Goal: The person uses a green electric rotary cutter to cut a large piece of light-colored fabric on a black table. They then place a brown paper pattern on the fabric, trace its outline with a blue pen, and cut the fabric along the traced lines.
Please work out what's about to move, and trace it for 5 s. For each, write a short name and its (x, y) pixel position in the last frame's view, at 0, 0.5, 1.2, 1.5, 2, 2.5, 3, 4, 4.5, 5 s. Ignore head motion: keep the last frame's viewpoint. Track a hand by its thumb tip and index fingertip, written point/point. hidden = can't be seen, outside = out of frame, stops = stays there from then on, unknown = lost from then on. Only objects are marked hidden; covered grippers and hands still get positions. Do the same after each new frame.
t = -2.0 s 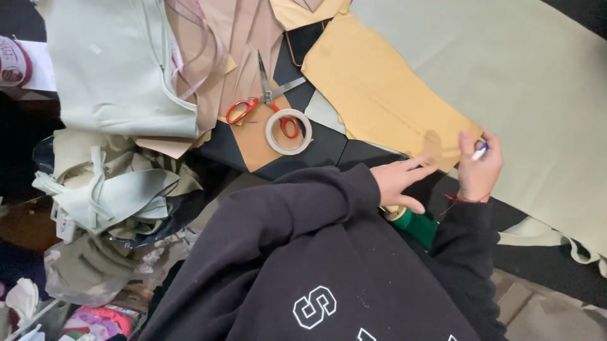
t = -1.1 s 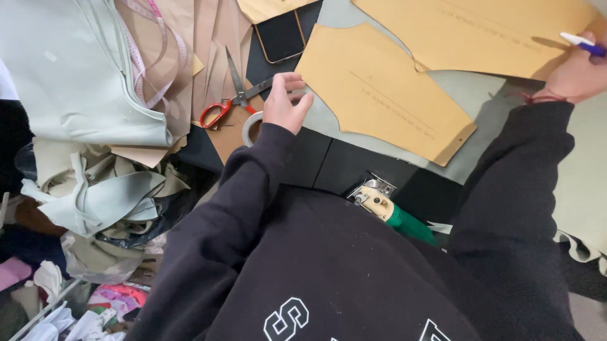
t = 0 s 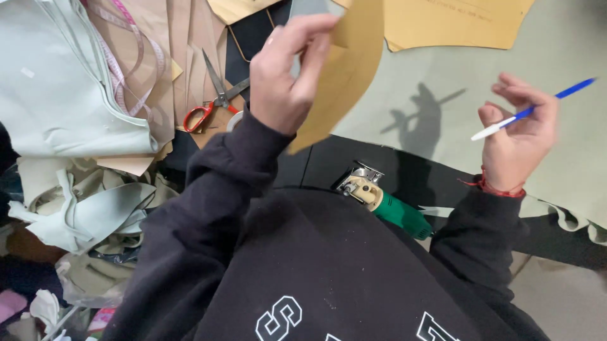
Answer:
small brown paper pattern: (346, 71) (345, 103) (380, 100) (370, 100) (371, 100) (371, 99) (367, 97) (363, 95) (363, 93) (369, 93)
blue pen with white cap: (533, 110) (463, 115) (488, 103) (474, 100) (479, 116) (476, 120) (475, 118) (470, 115) (482, 115) (370, 46)
left hand: (326, 47)/(333, 31) (383, 98)/(409, 88) (284, 105)/(274, 91) (285, 100)/(276, 96) (285, 97)/(272, 91) (280, 88)/(273, 88) (283, 90)/(270, 80) (324, 118)/(328, 99) (357, 130)/(364, 76) (351, 117)/(340, 67)
right hand: (482, 105)/(516, 93) (442, 112)/(452, 101) (474, 94)/(483, 90) (464, 92)/(473, 89) (461, 106)/(478, 104) (459, 111)/(475, 110) (460, 109)/(473, 108) (455, 106)/(470, 105) (476, 100)/(486, 92) (356, 44)/(356, 38)

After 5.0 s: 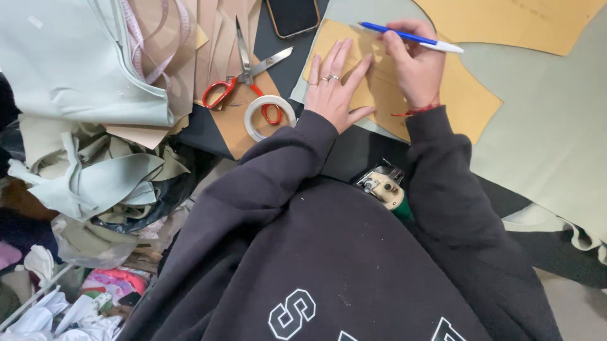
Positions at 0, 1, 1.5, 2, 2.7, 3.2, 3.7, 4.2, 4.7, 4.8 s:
blue pen with white cap: (411, 37) (493, 68) (486, 99) (513, 149) (505, 179) (500, 148) (410, 139) (389, 127) (496, 138) (527, 115)
left hand: (374, 111)/(373, 57) (371, 112)/(367, 54) (420, 120)/(441, 89) (458, 131)/(465, 120) (442, 142)/(465, 129) (420, 148)/(449, 127) (346, 94)/(343, 93) (304, 77)/(311, 80) (315, 77)/(325, 81) (343, 75)/(353, 78)
right hand: (395, 33)/(396, 25) (474, 57)/(477, 57) (476, 89)/(479, 87) (505, 135)/(511, 132) (487, 167)/(492, 165) (474, 148)/(476, 144) (399, 132)/(396, 125) (373, 126)/(370, 122) (487, 129)/(467, 136) (525, 100)/(498, 118)

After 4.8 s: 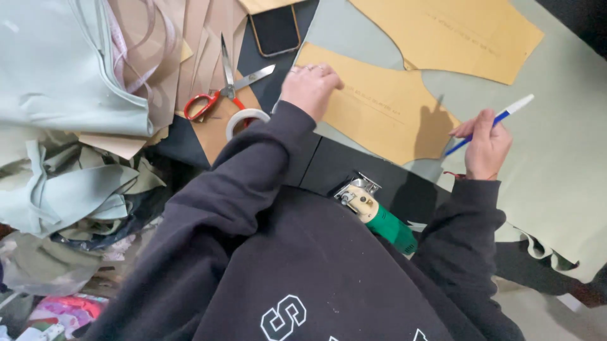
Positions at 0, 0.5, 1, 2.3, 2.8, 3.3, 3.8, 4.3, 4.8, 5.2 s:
large brown paper pattern: (448, 30) (430, 8) (432, 8) (450, 26) stops
blue pen with white cap: (488, 125) (545, 71) (537, 71) outside outside outside (566, 84) (552, 99) (567, 106) (474, 71)
left hand: (328, 87)/(337, 89) outside outside (399, 22)/outside outside outside (485, 58)/(494, 48) (515, 93)/(550, 56) (463, 63)/(480, 47) (422, 72)/(446, 51)
right hand: (486, 112)/(465, 128) (510, 72)/(523, 70) (506, 64)/(518, 65) outside outside outside (563, 72)/(567, 71) (547, 95)/(554, 90) (544, 98)/(550, 93) (458, 77)/(457, 71)

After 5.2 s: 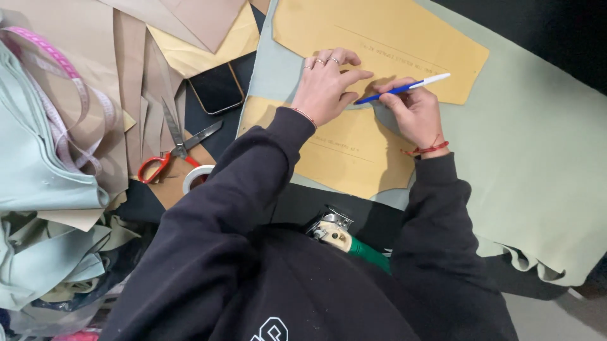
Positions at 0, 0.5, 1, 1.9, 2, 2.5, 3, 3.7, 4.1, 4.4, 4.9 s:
blue pen with white cap: (402, 89) (504, 106) (327, 66) (388, 117) (419, 124) (391, 188) (365, 255) (356, 249) (359, 244) (345, 292) (308, 273)
roll of white tape: (201, 180) (201, 180) (201, 180) (201, 180) (201, 180) (209, 179) (285, 262) (285, 264) (284, 264) (275, 254) (243, 242)
left hand: (352, 95)/(368, 74) (345, 99)/(362, 78) (283, 37)/(285, 32) (284, 105)/(295, 83) (290, 166)/(302, 152) (237, 194)/(217, 185) (282, 270)/(281, 262) (285, 269)/(282, 264) (284, 269)/(282, 264) (277, 263)/(274, 257) (272, 247)/(267, 232)
right hand: (387, 96)/(386, 90) (483, 106)/(483, 102) (320, 64)/(317, 57) (382, 112)/(381, 106) (410, 115)/(407, 103) (360, 181)/(362, 178) (305, 248)/(319, 255) (297, 239)/(306, 255) (300, 235)/(309, 251) (311, 244)/(311, 236) (286, 238)/(289, 236)

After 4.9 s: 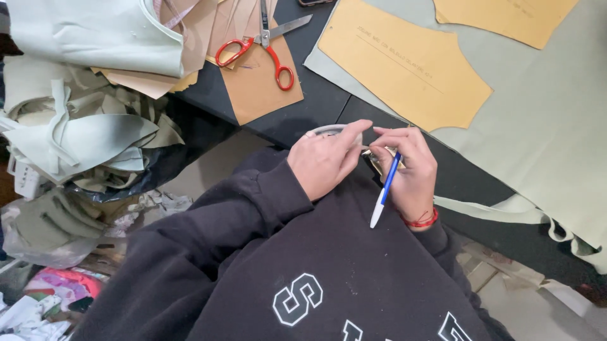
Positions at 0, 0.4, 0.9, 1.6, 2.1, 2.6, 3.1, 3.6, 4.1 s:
small brown paper pattern: (405, 63) (405, 63) (412, 75) (545, 154) (540, 169) stops
blue pen with white cap: (386, 188) (381, 185) (479, 132) (567, 230) (422, 125) (439, 209) (456, 217) stops
roll of white tape: (334, 134) (336, 131) (244, 76) (244, 78) (240, 82) stops
green electric rotary cutter: (391, 166) (391, 166) (391, 166) (391, 166) (391, 166) (391, 166) (410, 202) (414, 204) (425, 165)
small piece of white tape: hidden (371, 136) (537, 91) hidden hidden (442, 123) stops
left hand: (360, 150)/(360, 131) (360, 143)/(354, 140) (260, 90)/(274, 64) (293, 91)/(305, 76) (308, 113)/(325, 103) (344, 126)/(356, 117) (407, 148)/(437, 135) (388, 154)/(407, 157) (393, 152)/(407, 154)
right hand: (372, 147)/(378, 143) (369, 145)/(374, 141) (485, 117)/(524, 95) (566, 234)/(605, 237) (424, 127)/(433, 126) (434, 210)/(454, 216) (370, 224)/(398, 204) (368, 221)/(377, 215) (373, 191)/(380, 193)

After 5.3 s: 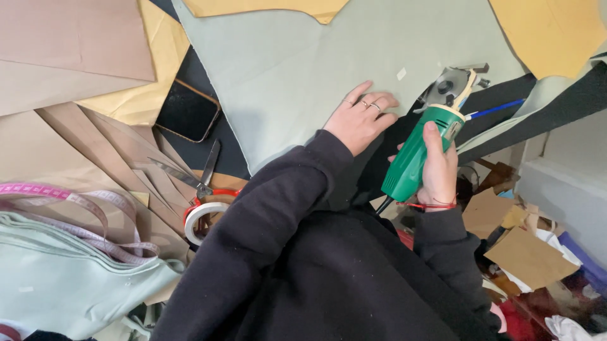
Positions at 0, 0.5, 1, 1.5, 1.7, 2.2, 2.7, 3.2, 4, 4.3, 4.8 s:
green electric rotary cutter: (436, 128) (477, 119) (516, 96) (529, 57) (528, 42) (535, 4) outside outside outside outside outside
left hand: (381, 125)/(389, 119) (395, 111)/(400, 107) (424, 99)/(439, 79) (425, 97)/(441, 75) (427, 91)/(441, 73) (419, 65)/(427, 52) (404, 52)/(417, 30) (400, 49)/(413, 28) (399, 47)/(410, 29) (387, 47)/(395, 27) (366, 51)/(365, 24)
right hand: (432, 123)/(419, 130) (455, 132)/(455, 123) (474, 119)/(476, 106) (478, 84)/(480, 73) (479, 71)/(480, 59) (519, 42)/(519, 5) (526, 1)/outside outside (430, 12)/outside outside outside

